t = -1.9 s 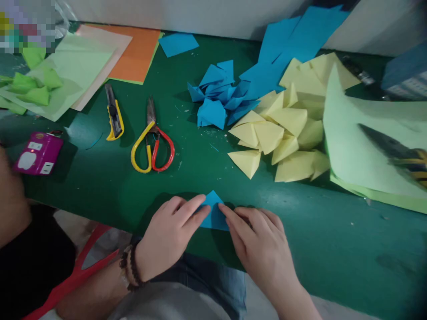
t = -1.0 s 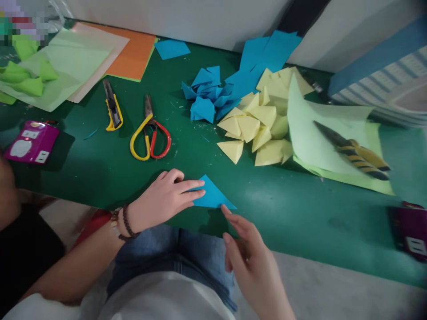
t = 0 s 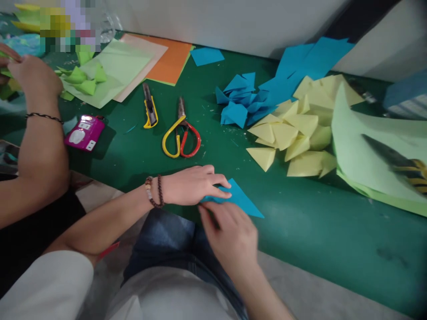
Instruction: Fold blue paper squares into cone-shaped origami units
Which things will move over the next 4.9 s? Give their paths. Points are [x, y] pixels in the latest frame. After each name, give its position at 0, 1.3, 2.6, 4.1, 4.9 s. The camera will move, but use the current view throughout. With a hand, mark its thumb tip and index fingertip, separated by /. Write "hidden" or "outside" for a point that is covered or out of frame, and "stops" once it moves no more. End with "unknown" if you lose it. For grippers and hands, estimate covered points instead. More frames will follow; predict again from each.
small blue paper square: [234, 198] [234, 209] [228, 188] [225, 199] [227, 200]
left hand: [211, 190]/[229, 197] [213, 192]/[223, 205] [215, 200]/[224, 194] [217, 218]/[216, 212] [220, 217]/[221, 204]
right hand: [207, 204]/[207, 208] [261, 217]/[241, 206] [240, 185]/[226, 173] [240, 189]/[229, 186] [239, 188]/[229, 186]

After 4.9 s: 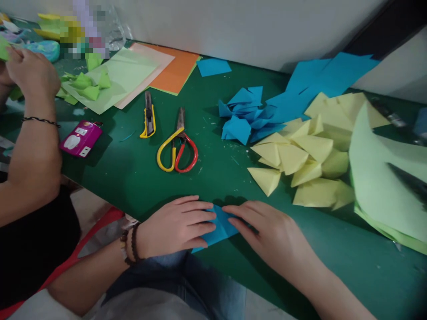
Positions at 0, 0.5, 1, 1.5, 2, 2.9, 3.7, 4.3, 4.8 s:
small blue paper square: [220, 226] [222, 224] [223, 226] [223, 224] [221, 226] [224, 224] [231, 255] [226, 237] [226, 232]
left hand: [210, 245]/[213, 229] [209, 244]/[214, 230] [209, 243]/[215, 229] [208, 242]/[215, 230] [202, 230]/[215, 229] [204, 239]/[215, 239] [207, 246]/[212, 263] [214, 243]/[219, 238] [220, 238]/[221, 230]
right hand: [234, 215]/[224, 209] [260, 254]/[254, 246] [226, 275]/[224, 269] [275, 249]/[280, 246] [231, 233]/[232, 237] [239, 232]/[241, 220] [253, 285]/[242, 266] [242, 258]/[240, 254] [247, 235]/[241, 228]

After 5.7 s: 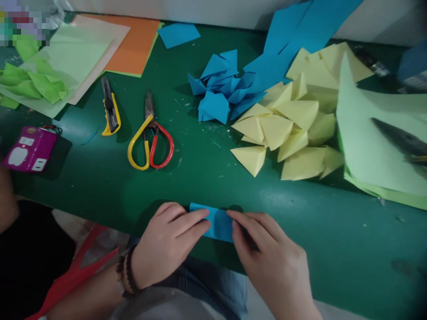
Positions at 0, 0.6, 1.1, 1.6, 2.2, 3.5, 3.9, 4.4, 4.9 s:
small blue paper square: [216, 223] [215, 223] [218, 225] [218, 227] [216, 227] [222, 228] [228, 242] [216, 236] [215, 224]
left hand: [202, 230]/[212, 224] [202, 227]/[210, 221] [200, 228]/[208, 221] [200, 230]/[207, 222] [198, 231]/[208, 223] [198, 230]/[217, 226] [207, 249]/[218, 261] [198, 250]/[198, 248] [198, 227]/[209, 220]
right hand: [237, 219]/[228, 212] [237, 219]/[230, 212] [248, 229]/[245, 215] [197, 287]/[197, 261] [268, 281]/[273, 266] [244, 243]/[248, 248] [237, 271]/[230, 264] [246, 253]/[235, 244] [234, 224]/[225, 215]

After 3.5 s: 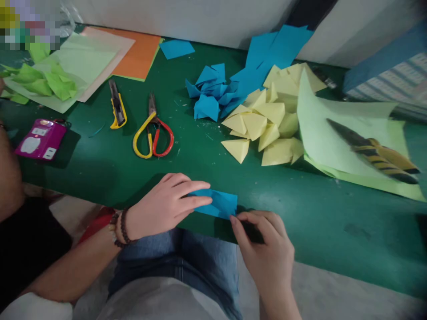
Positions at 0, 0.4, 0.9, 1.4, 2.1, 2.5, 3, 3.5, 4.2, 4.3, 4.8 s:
small blue paper square: [216, 204] [220, 212] [210, 210] [209, 201] stops
left hand: [195, 205]/[211, 201] [203, 215]/[212, 225] [195, 222]/[195, 220] [196, 203]/[204, 198] [196, 206]/[202, 196] [198, 204]/[205, 195] [198, 205]/[203, 196] [199, 206]/[203, 197] [184, 213]/[202, 198] [183, 212]/[202, 198] [188, 209]/[202, 198]
right hand: [233, 215]/[236, 218] [228, 236]/[222, 230] [234, 221]/[226, 214] [225, 200]/[218, 195] [225, 199]/[218, 195] [224, 198]/[217, 194] [218, 251]/[214, 236] [203, 248]/[203, 232] [216, 210]/[216, 214] [205, 210]/[205, 217] [224, 212]/[233, 200]

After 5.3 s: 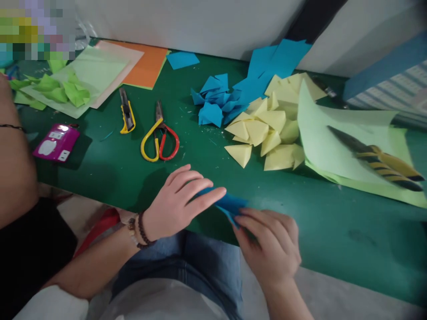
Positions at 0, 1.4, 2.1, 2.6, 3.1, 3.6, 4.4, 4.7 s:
small blue paper square: [225, 204] [213, 196] [213, 196] [214, 196] [214, 197] [216, 198] [217, 198] [219, 203]
left hand: [202, 197]/[223, 191] [201, 218]/[214, 215] [197, 222]/[211, 215] [197, 221]/[217, 213] [199, 213]/[223, 208] [206, 221]/[218, 210] [204, 221]/[209, 216] [197, 220]/[207, 223]
right hand: [236, 219]/[235, 221] [223, 211]/[218, 211] [223, 208]/[218, 210] [222, 213]/[222, 212] [195, 232]/[198, 245] [210, 240]/[211, 241] [220, 221]/[221, 226] [249, 208]/[234, 202]

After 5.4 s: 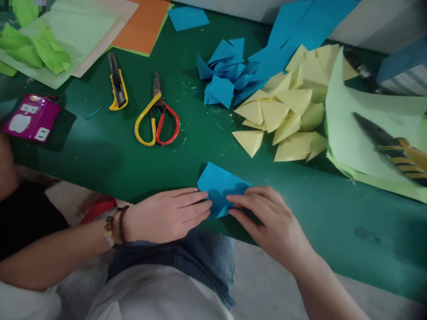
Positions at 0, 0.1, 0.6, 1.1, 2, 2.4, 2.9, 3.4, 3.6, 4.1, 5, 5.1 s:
small blue paper square: [220, 188] [220, 188] [219, 188] [219, 187] [222, 189] [223, 189] [225, 189] [221, 204] [222, 202] [216, 195] stops
left hand: [194, 224]/[208, 215] [194, 224]/[206, 218] [198, 231]/[217, 219] [201, 234]/[213, 218] [203, 237]/[212, 218] [201, 238]/[213, 218] [201, 237]/[222, 214] [193, 231]/[204, 213] [191, 232]/[205, 210] [189, 237]/[203, 217] [188, 239]/[207, 220] [187, 239]/[207, 220]
right hand: [233, 207]/[227, 201] [229, 204]/[227, 202] [227, 203]/[222, 203] [227, 202]/[223, 202] [237, 234]/[240, 221] [244, 208]/[245, 210] [231, 219]/[226, 216] [243, 217]/[229, 214] [235, 227]/[221, 224] [224, 204]/[218, 200] stops

